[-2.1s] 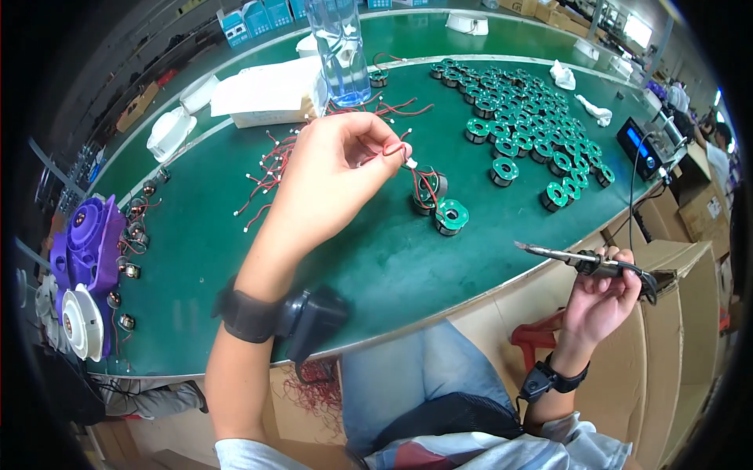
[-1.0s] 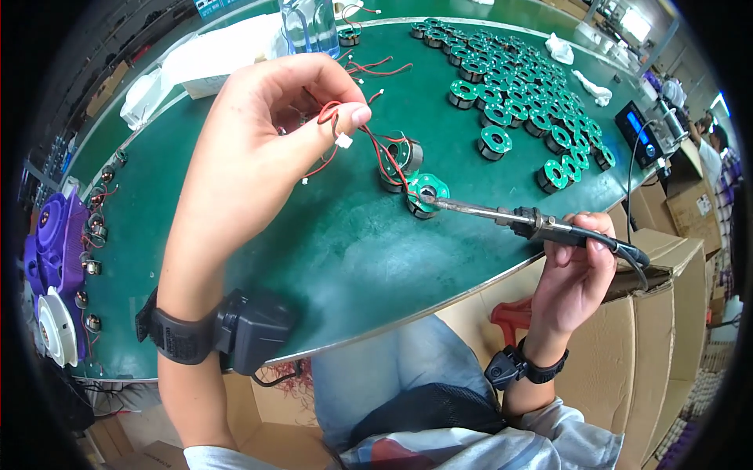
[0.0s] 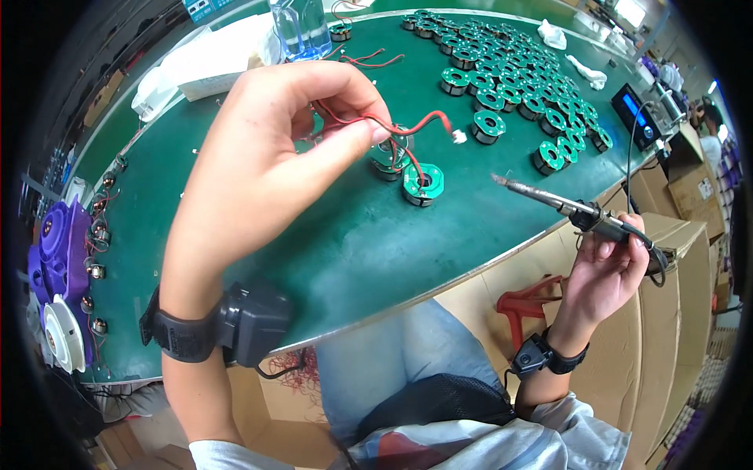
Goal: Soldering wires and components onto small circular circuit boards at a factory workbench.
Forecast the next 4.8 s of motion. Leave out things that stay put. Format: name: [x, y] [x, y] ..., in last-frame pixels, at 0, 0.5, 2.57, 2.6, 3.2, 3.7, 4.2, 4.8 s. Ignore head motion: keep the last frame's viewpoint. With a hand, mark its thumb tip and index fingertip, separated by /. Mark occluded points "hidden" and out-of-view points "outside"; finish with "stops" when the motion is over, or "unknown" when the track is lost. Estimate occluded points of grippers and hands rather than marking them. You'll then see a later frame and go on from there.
soldering iron: [586, 215] [596, 233] [584, 235] [582, 235] [560, 222] [564, 220] [578, 224] [571, 223]
round green circuit board: [422, 183] [447, 186] [453, 172] [453, 172] [453, 172] [453, 172] [453, 172] [443, 171]
round green circuit board: [392, 153] [408, 170] [461, 209] stops
round green circuit board: [386, 168] [404, 192] [391, 225] [391, 225] [403, 236] [411, 229] stops
red and black wire with white plug: [406, 149] [446, 135] [448, 158] [448, 158] [462, 159] [457, 161] [428, 170] [410, 121]
red and black wire with white plug: hidden hidden [445, 195] [445, 195] [451, 190] [440, 186] [423, 177] [441, 148]
red and black wire with white plug: [418, 127] [444, 97] [439, 152] [440, 152] [441, 143] [425, 186] [410, 153] [410, 153]
left hand: [375, 132]/[371, 129] [426, 120]/[405, 120] [428, 171]/[408, 185] [428, 173]/[409, 186] [443, 168]/[421, 189] [442, 147]/[432, 154] [386, 220]/[380, 188] [361, 105]/[358, 108]
right hand: [638, 240]/[626, 216] [647, 254]/[636, 233] [638, 254]/[626, 237] [637, 255]/[625, 237] [617, 250]/[603, 226] [621, 244]/[607, 226] [631, 251]/[620, 229] [626, 248]/[617, 231]

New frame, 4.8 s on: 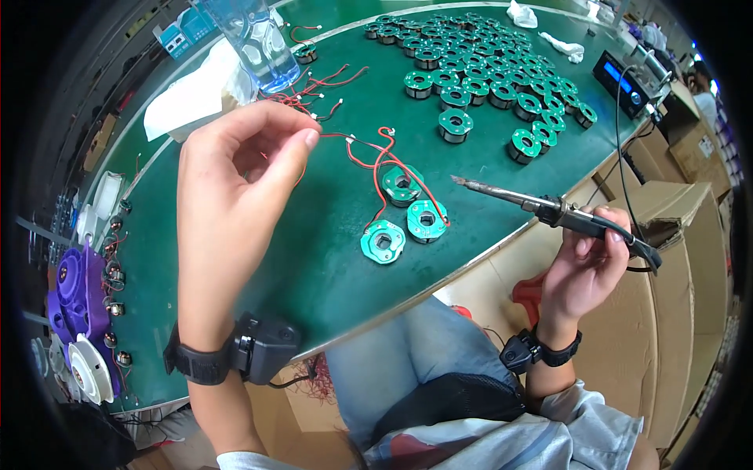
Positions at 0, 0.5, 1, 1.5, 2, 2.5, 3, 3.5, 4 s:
soldering iron: [555, 211] [559, 210] [573, 207] [577, 205] [567, 205] [537, 192] [547, 193] [562, 203] [559, 214]
round green circuit board: [401, 184] [368, 168] [284, 137] [342, 113] [409, 144] [423, 145] [474, 124] [452, 177] [449, 179]
round green circuit board: [427, 221] [427, 221] [393, 213] [364, 199] stops
red and black wire with white plug: [361, 142] [317, 122] [231, 87] [305, 50] [400, 104] [443, 112] [462, 68] [464, 109] [492, 133]
red and black wire with white plug: [397, 162] [378, 167] [331, 155] [321, 144] [350, 169] hidden hidden hidden hidden
left hand: [312, 138]/[312, 140] [270, 106]/[270, 116] [167, 71]/[175, 78] [265, 14]/[254, 26] [363, 95]/[336, 116] [418, 91]/[394, 109] [497, 71]/[453, 84] [445, 54]/[381, 76] [482, 85]/[430, 105]
right hand: [618, 230]/[606, 212] [618, 231]/[605, 212] [626, 229]/[614, 210] [627, 227]/[614, 209] [622, 226]/[610, 209] [591, 216]/[579, 197] [597, 218]/[588, 201] [615, 224]/[603, 207] [614, 229]/[602, 216]

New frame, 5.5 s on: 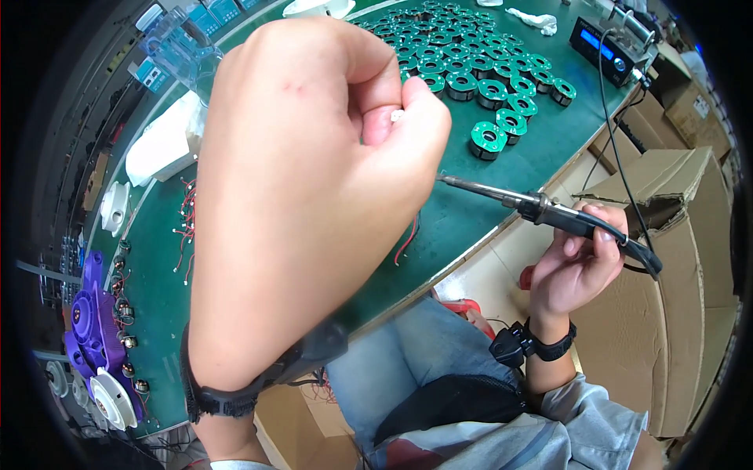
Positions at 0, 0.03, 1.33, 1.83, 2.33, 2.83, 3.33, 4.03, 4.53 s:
soldering iron: [539, 208] [541, 207] [574, 199] [570, 203] [556, 196] [529, 184] [492, 181] [469, 171] [459, 168]
round green circuit board: [323, 223] [323, 223] [323, 223] [314, 202] [382, 159] [374, 160] [364, 161] [353, 155] [349, 155]
red and black wire with white plug: hidden hidden [275, 179] [290, 146] [340, 111] [322, 110] [321, 113] [303, 112] [296, 113]
left hand: [418, 96]/[384, 101] [418, 98]/[380, 104] [246, 139]/[268, 149] [293, 89]/[274, 104] [306, 92]/[308, 103] [288, 81]/[285, 87] [302, 77]/[303, 72] [279, 75]/[278, 74] [270, 77]/[271, 76]
right hand: [606, 230]/[590, 210] [609, 229]/[593, 209] [633, 223]/[618, 204] [629, 225]/[614, 204] [615, 219]/[601, 198] [597, 207]/[581, 183] [566, 194]/[548, 173] [547, 184]/[531, 160] [533, 174]/[521, 155]

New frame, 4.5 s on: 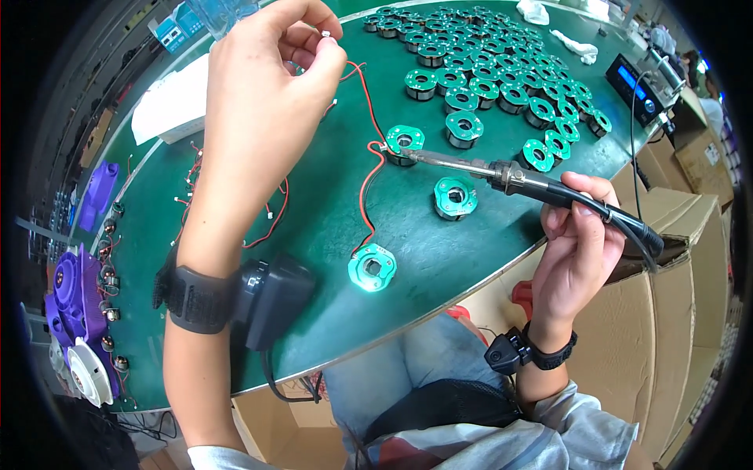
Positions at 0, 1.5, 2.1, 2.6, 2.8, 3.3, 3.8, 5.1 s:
soldering iron: [513, 179] [512, 182] [530, 195] [507, 176] [507, 179] [507, 176] [506, 175] hidden
left hand: [339, 40]/[338, 40] [357, 37]/[359, 38] [351, 35]/[348, 37] unknown
right hand: [582, 199]/[573, 178] [584, 197]/[570, 177] [605, 213]/[590, 194] [579, 195]/[570, 176] [580, 199]/[569, 178] [579, 197]/[569, 176] [578, 192]/[566, 176] unknown

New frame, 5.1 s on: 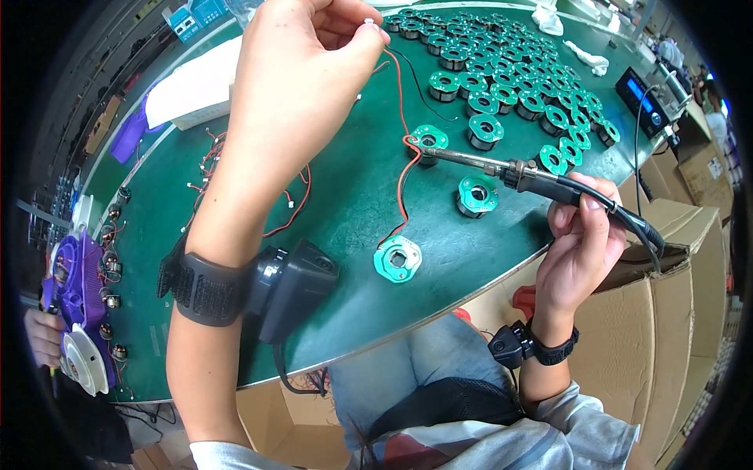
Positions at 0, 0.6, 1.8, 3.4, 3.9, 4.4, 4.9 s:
soldering iron: hidden [524, 174] [525, 173] [520, 172] [575, 190] [625, 214] [628, 226]
red and black wire with white plug: [399, 76] [398, 76] hidden [397, 74] [384, 50] hidden hidden
red and black wire with white plug: [400, 184] [400, 184] [400, 184] [400, 184] [400, 184] [400, 184] [419, 179]

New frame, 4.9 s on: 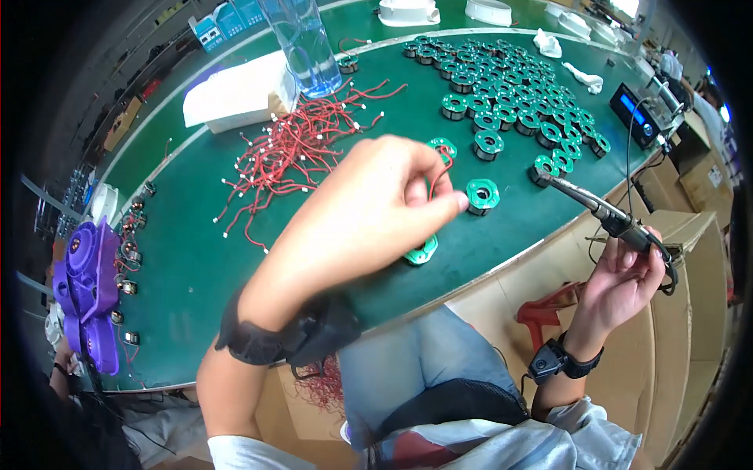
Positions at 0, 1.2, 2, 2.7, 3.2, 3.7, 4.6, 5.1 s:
soldering iron: [618, 223] [614, 221] [536, 205] [516, 208] stops
round green circuit board: [421, 249] [389, 223] [403, 203] [399, 206] stops
red and black wire with white plug: [437, 180] [402, 171] [393, 162] [393, 163] [395, 163] [393, 165] [382, 172] [397, 163]
left hand: [457, 205]/[434, 209] [368, 155]/[354, 183] [361, 139]/[351, 154] [367, 140]/[360, 153] [371, 141]/[359, 157] [367, 150]/[356, 170] [356, 157]/[348, 175] [353, 145]/[347, 161]
right hand: [658, 251]/[647, 226] [655, 251]/[638, 230] [595, 224]/[577, 200] [580, 220]/[560, 200] stops

